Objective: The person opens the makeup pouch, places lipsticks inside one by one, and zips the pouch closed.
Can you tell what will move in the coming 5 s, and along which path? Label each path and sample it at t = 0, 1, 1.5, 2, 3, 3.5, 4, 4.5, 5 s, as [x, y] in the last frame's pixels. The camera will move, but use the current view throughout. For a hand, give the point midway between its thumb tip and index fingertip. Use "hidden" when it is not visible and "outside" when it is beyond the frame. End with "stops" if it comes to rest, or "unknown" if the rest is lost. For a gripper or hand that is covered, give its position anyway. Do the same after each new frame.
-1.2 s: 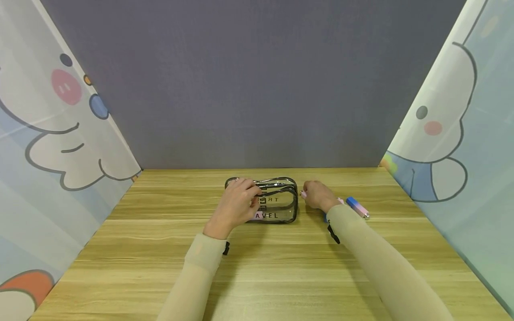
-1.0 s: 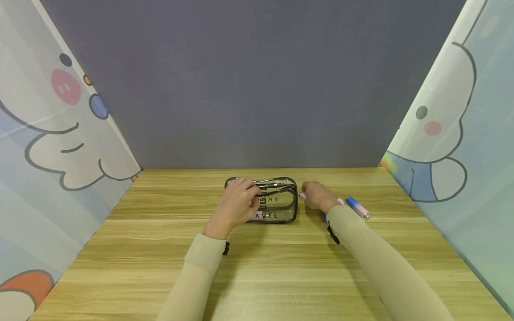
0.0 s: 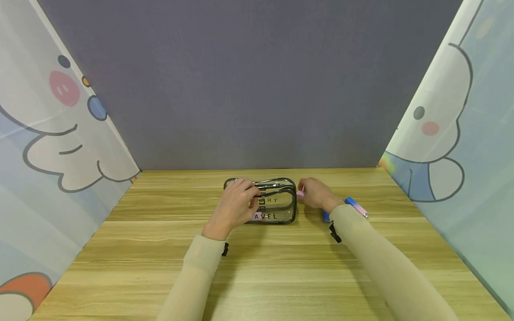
pink and blue lipstick: [303, 194] [303, 190] [303, 186] [304, 180] [294, 173] [286, 171] [279, 173] [272, 176] [267, 181]
right hand: [301, 197] [303, 193] [306, 189] [305, 183] [289, 175] [285, 173] [279, 175] [270, 178] [265, 183]

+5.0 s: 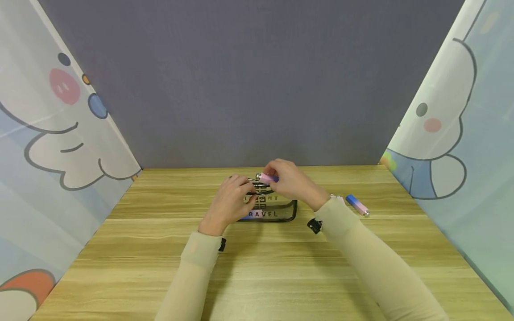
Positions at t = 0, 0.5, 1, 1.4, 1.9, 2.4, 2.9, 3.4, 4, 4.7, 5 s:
pink and blue lipstick: [268, 179] [265, 183] [263, 183] [263, 184] [275, 211] stops
right hand: [266, 181] [264, 184] [264, 186] [264, 186] [266, 184] [270, 184] [278, 186] [292, 187] [311, 194] [326, 204] [328, 205]

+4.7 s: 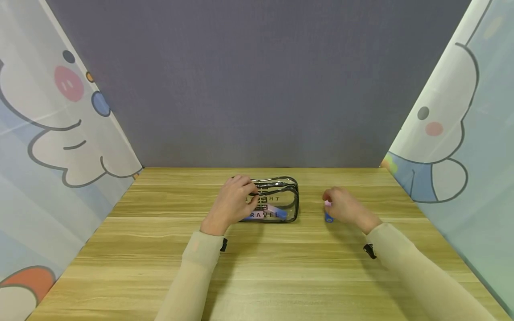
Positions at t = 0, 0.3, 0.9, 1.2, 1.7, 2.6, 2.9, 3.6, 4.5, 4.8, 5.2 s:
pink and blue lipstick: [328, 210] [328, 210] [325, 208] [322, 208] [316, 210] [310, 210] [311, 207] [313, 195] [309, 181] [306, 179] [301, 178]
right hand: [327, 205] [329, 206] [332, 216] [328, 213] [318, 214] [313, 211] [310, 209] [316, 197] [310, 184] [307, 181] [301, 180]

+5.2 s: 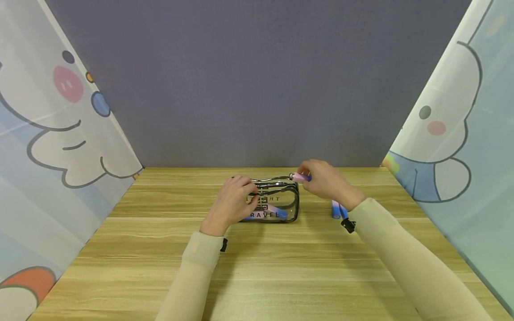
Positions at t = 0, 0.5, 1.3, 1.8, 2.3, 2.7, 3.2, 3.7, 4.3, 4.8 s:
pink and blue lipstick: [301, 178] [296, 175] [280, 167] [271, 169] [267, 177] [266, 180] [264, 183] [263, 183] [265, 214] [265, 214]
right hand: [301, 180] [292, 176] [279, 168] [270, 170] [266, 178] [264, 182] [265, 185] [265, 187] [266, 185] [270, 184]

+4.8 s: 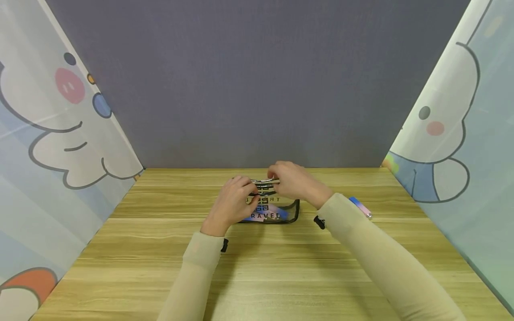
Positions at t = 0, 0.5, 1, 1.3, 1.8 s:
right hand: [271, 184] [279, 185] [293, 184] [302, 185] [317, 189]

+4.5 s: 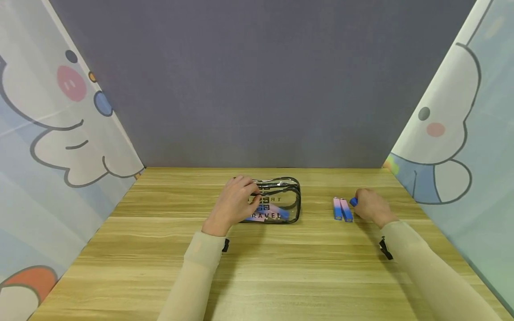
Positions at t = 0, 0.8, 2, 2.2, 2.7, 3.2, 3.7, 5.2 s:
pink and blue lipstick: [356, 203] [353, 205] [347, 201] [345, 201] [340, 199] [333, 195] [328, 191] [308, 176]
right hand: [362, 208] [355, 206] [349, 204] [348, 204] [341, 201] [334, 196] [330, 192] [308, 177]

